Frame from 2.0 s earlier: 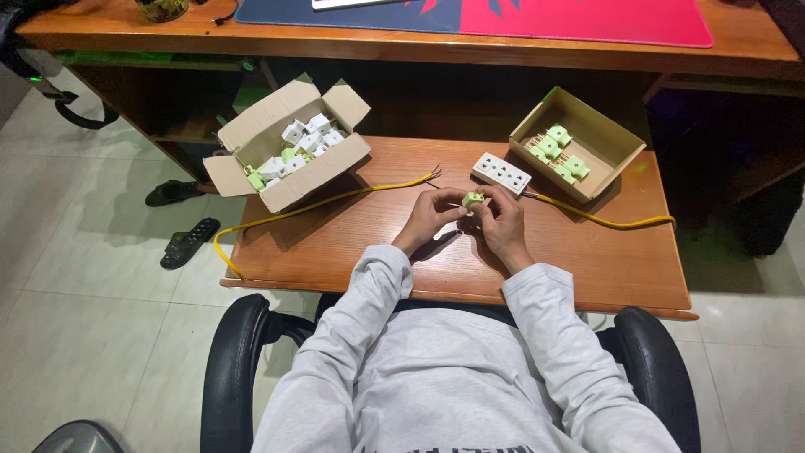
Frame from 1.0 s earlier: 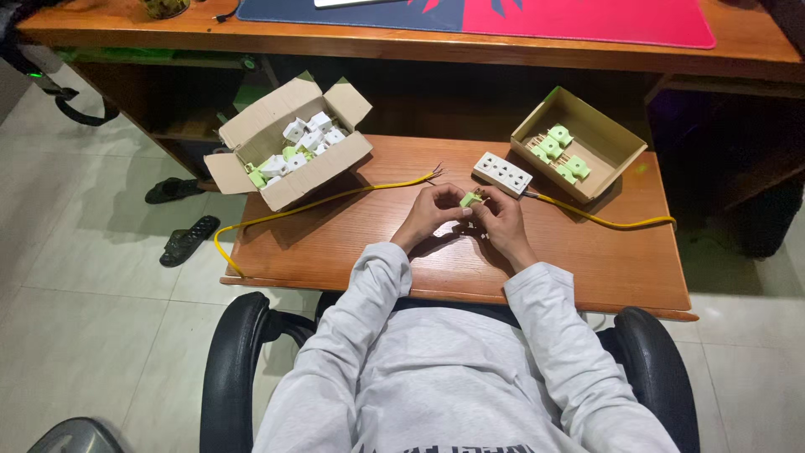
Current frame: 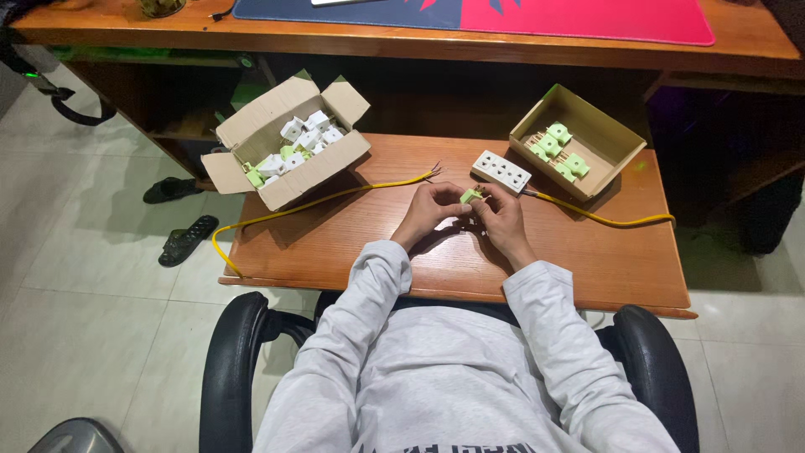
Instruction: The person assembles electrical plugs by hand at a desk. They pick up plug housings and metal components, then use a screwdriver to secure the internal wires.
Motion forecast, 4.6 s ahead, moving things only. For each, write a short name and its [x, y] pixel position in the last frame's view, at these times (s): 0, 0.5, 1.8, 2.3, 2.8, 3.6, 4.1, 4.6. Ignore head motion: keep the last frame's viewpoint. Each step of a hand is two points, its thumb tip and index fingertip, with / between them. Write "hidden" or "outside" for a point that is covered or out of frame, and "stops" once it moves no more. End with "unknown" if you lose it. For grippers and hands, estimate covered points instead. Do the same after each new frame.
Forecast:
green plug with metal prongs: [469, 196] [469, 196] [435, 172] stops
left hand: [476, 213]/[473, 196] [474, 211]/[470, 196] [439, 184]/[431, 173] stops
right hand: [469, 196]/[471, 187] [468, 197]/[468, 189] [477, 200]/[483, 193] [494, 192]/[499, 184] [486, 200]/[491, 190] [467, 203]/[468, 194] [466, 204]/[476, 194] [469, 203]/[482, 196]

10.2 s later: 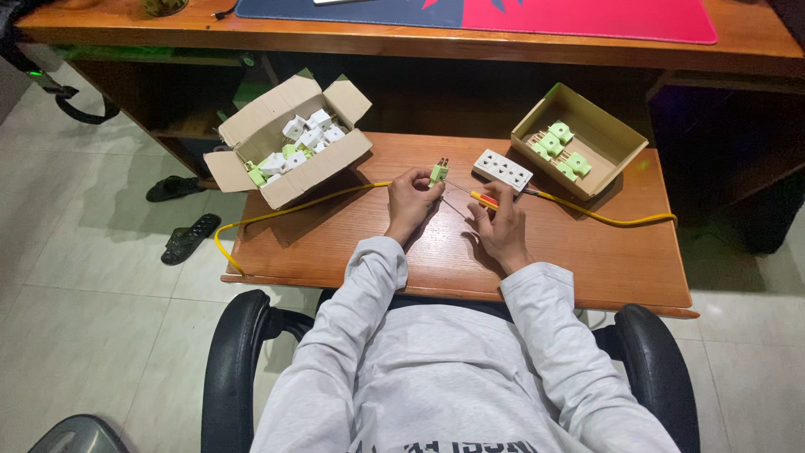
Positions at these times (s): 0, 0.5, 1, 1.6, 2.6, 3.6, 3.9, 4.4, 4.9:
green plug with metal prongs: [438, 174] [439, 173] [441, 175] [440, 174] [428, 167] [473, 160] [577, 130] [581, 137] [586, 143]
red and yellow screwdriver: [474, 194] [474, 196] [477, 194] [477, 194] [449, 166] stops
left hand: [443, 185]/[434, 173] [443, 186]/[435, 175] [445, 188]/[435, 176] [444, 187]/[435, 176] [434, 179]/[423, 167] [461, 199]/[451, 171] [457, 194]/[450, 169] [453, 189]/[449, 164] [450, 188]/[451, 172]
right hand: [470, 201]/[487, 186] [475, 199]/[487, 194] [478, 198]/[492, 192] [475, 198]/[489, 191] [450, 179]/[453, 166] [470, 165]/[479, 156] [584, 138]/[586, 130] [606, 137]/[603, 140] [542, 131]/[538, 122]

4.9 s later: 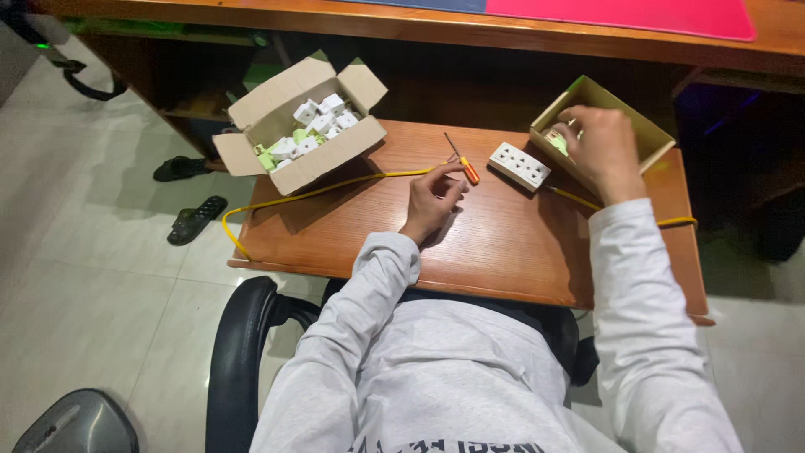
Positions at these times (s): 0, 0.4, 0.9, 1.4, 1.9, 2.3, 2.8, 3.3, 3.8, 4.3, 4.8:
red and yellow screwdriver: [463, 160] [463, 160] [464, 160] [464, 161] [464, 162] [468, 154] [465, 160] [480, 181] stops
green plug with metal prongs: hidden hidden hidden hidden [285, 123] [431, 175] [445, 175] [442, 167] [444, 169] [449, 175] [448, 177]
left hand: [465, 183]/[467, 167] [390, 133]/[393, 120] [270, 152]/[272, 151] [265, 146]/[264, 142] [290, 134]/[276, 123] [433, 196]/[435, 169] [450, 187]/[451, 164] [450, 178]/[443, 157] [447, 180]/[441, 159] [453, 186]/[450, 162] [451, 187]/[449, 164]
right hand: [563, 128]/[560, 118] [469, 193]/[472, 178] [465, 194]/[469, 173] [465, 196]/[469, 175] [464, 192]/[470, 170] [456, 182]/[474, 164] [466, 172]/[479, 172] [495, 184]/[495, 182] [490, 188]/[493, 183] [482, 182]/[486, 186] [485, 179]/[486, 187]

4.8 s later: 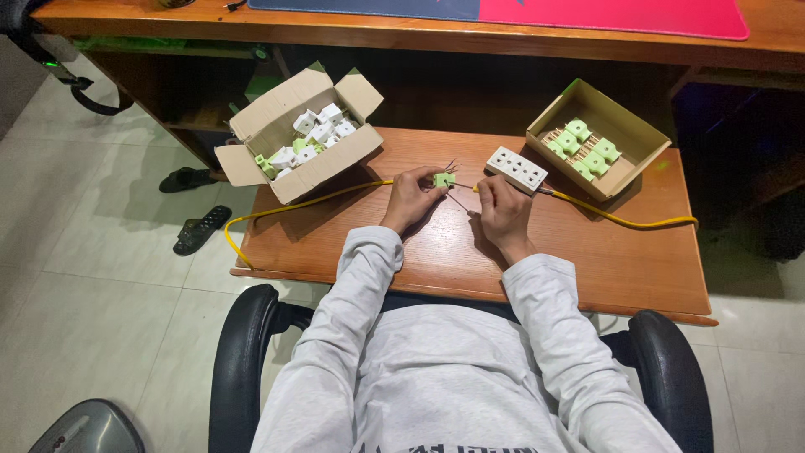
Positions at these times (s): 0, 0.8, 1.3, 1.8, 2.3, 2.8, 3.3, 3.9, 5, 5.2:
right hand: [479, 182]/[480, 189] [473, 187]/[481, 176] [483, 181]/[478, 184] [486, 181]/[479, 176] [482, 185]/[478, 169] [477, 189]/[477, 170] [476, 190]/[476, 175] [493, 183]/[486, 171] [482, 183]/[481, 177] [490, 183]/[484, 168]

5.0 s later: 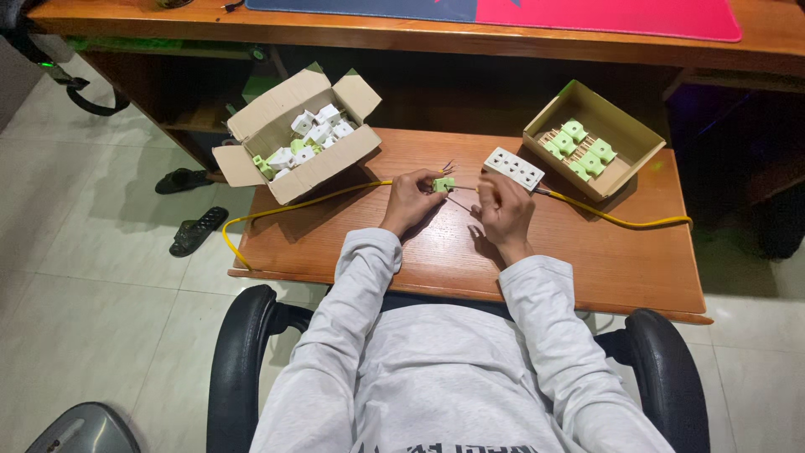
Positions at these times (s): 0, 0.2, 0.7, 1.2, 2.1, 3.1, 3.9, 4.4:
red and yellow screwdriver: [475, 189] [478, 190] [478, 186] [478, 191] [486, 181] [469, 176] [464, 171] [464, 171]
green plug with metal prongs: [443, 184] [442, 184] [443, 184] [443, 185] [440, 177] [429, 164] [447, 184] [448, 191]
left hand: [446, 197]/[443, 174] [446, 196]/[444, 173] [447, 197]/[444, 174] [446, 196]/[444, 173] [443, 184]/[446, 171] [421, 161]/[420, 151] [444, 182]/[444, 171] [457, 204]/[454, 180]
right hand: [479, 183]/[478, 177] [487, 183]/[481, 168] [482, 185]/[481, 166] [488, 182]/[482, 182] [498, 177]/[493, 170] [458, 203]/[455, 200] [453, 200]/[465, 180] [453, 202]/[456, 189]

